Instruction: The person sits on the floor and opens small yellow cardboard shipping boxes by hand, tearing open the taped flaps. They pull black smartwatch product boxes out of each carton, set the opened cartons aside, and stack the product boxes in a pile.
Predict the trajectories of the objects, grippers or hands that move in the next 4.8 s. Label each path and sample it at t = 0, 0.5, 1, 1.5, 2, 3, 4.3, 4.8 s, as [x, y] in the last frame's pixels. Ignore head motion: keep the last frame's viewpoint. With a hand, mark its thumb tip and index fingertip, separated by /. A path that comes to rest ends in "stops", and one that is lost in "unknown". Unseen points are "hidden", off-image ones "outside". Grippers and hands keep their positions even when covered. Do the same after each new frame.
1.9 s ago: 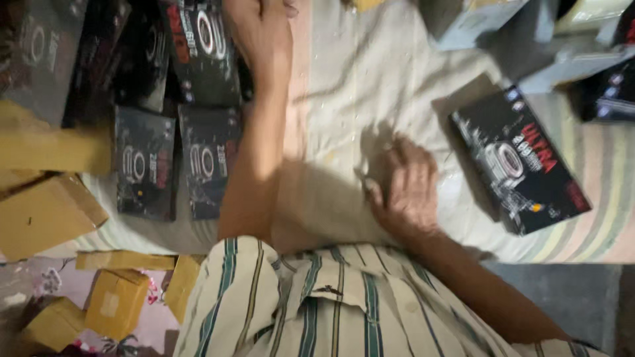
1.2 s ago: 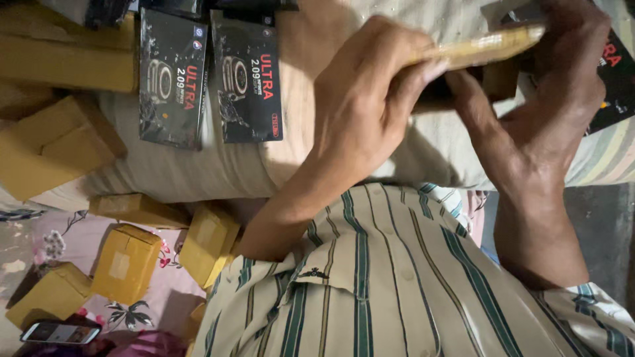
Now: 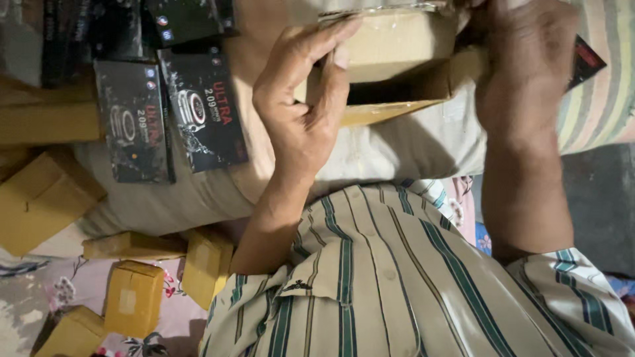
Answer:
slim yellow cardboard carton: [397, 69] [415, 65] [410, 67] [411, 92] [399, 78] [408, 78] [386, 79] [397, 17]
black ULTRA smartwatch box: hidden hidden [588, 26] [488, 52] [394, 86] [390, 81] hidden hidden
left hand: [338, 58]/[348, 28] [350, 68]/[359, 22] [352, 58]/[363, 19] [362, 64]/[384, 43] [334, 70]/[308, 42] [339, 60]/[345, 39] [390, 41]/[373, 8] outside
right hand: [499, 5]/[479, 11] [500, 48]/outside [549, 56]/[559, 30] [539, 54]/[547, 28] [474, 81]/[501, 45] [431, 76]/[441, 82] outside unknown

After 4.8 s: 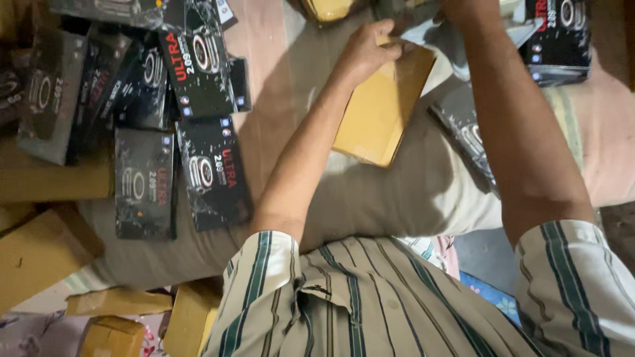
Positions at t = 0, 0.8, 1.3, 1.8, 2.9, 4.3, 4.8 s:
slim yellow cardboard carton: [384, 104] [355, 123] [354, 148] [360, 157] [357, 165] [334, 150] [339, 142]
piece of brown packing tape: hidden [422, 33] [427, 73] [382, 184] [358, 176] [312, 156] hidden
left hand: [408, 49]/[408, 23] [355, 72]/[344, 64] [366, 151]/[329, 131] [366, 171]/[334, 159] [353, 194]/[345, 179] [291, 144]/[277, 129] [327, 130]/[305, 121]

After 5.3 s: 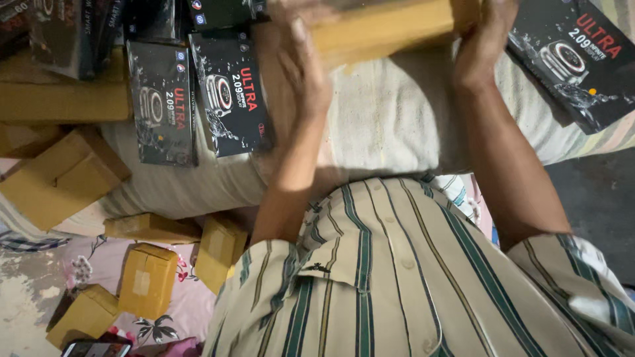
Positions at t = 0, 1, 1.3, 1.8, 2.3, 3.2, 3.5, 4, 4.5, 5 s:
slim yellow cardboard carton: [392, 28] [392, 81] [398, 80] [395, 82] [393, 82] [386, 82] [391, 82] [391, 80] [390, 81] [387, 77]
left hand: [325, 43]/[301, 20] [390, 61]/[368, 45] [391, 68]/[367, 43] [366, 65]/[362, 47] [374, 75]/[361, 47] [366, 70]/[358, 46] [368, 69]/[360, 49] [376, 76]/[362, 47] [368, 65]/[364, 44] [370, 142]/[365, 79]
right hand: outside [402, 61]/[417, 37] [418, 55]/[442, 21] [421, 56]/[424, 35] [404, 60]/[423, 34] [400, 61]/[424, 34] [410, 60]/[422, 32] [399, 63]/[422, 35] [412, 50]/[422, 35] [393, 116]/[412, 57]

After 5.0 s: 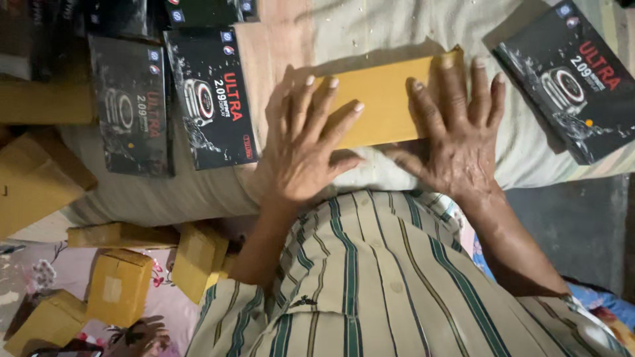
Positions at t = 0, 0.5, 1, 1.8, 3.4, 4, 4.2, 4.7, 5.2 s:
slim yellow cardboard carton: [385, 101] [390, 95] [379, 93] [401, 100] hidden hidden hidden hidden hidden
black ULTRA smartwatch box: [568, 84] [568, 84] [568, 84] [568, 84] [568, 84] [577, 67] [610, 93] [419, 33] [407, 41]
wide yellow cardboard carton: hidden hidden hidden hidden hidden [392, 52] [388, 51] [385, 66] [382, 73]
left hand: [364, 167]/[362, 103] [356, 142]/[356, 102] [355, 101]/[332, 58] [349, 83]/[340, 64] unknown
right hand: [389, 142]/[412, 82] [405, 135]/[400, 90] [401, 99]/[412, 57] [439, 100]/[472, 65] [429, 131]/[425, 119] [540, 112]/[631, 54] [589, 107]/[623, 48] [383, 69]/outside unknown

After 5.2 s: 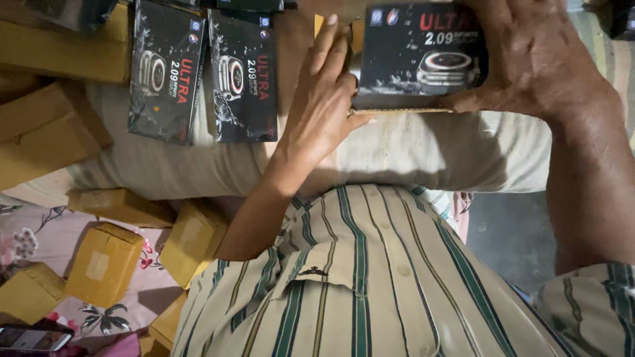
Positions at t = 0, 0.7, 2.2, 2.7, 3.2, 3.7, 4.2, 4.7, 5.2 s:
black ULTRA smartwatch box: [455, 32] [442, 39] [458, 65] [438, 33] [488, 47] stops
wide yellow cardboard carton: [417, 64] [426, 67] [426, 72] [420, 63] [424, 65] [435, 68] [437, 69] [445, 65] [443, 68]
left hand: [369, 119]/[353, 85] [386, 91]/[369, 81] [399, 19]/[391, 11] [393, 4]/outside [376, 15]/[371, 6] [387, 43]/[380, 29] [379, 10]/[357, 16] [413, 47]/[411, 29] [419, 56]/outside

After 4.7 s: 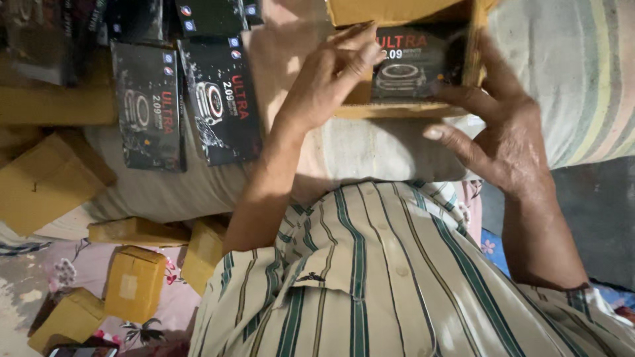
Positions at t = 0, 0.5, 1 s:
left hand: [369, 50]/[371, 26] [381, 55]/[336, 4] [353, 56]/[348, 24]
right hand: [428, 135]/[444, 85] [441, 70]/[507, 17] [450, 68]/[453, 36]

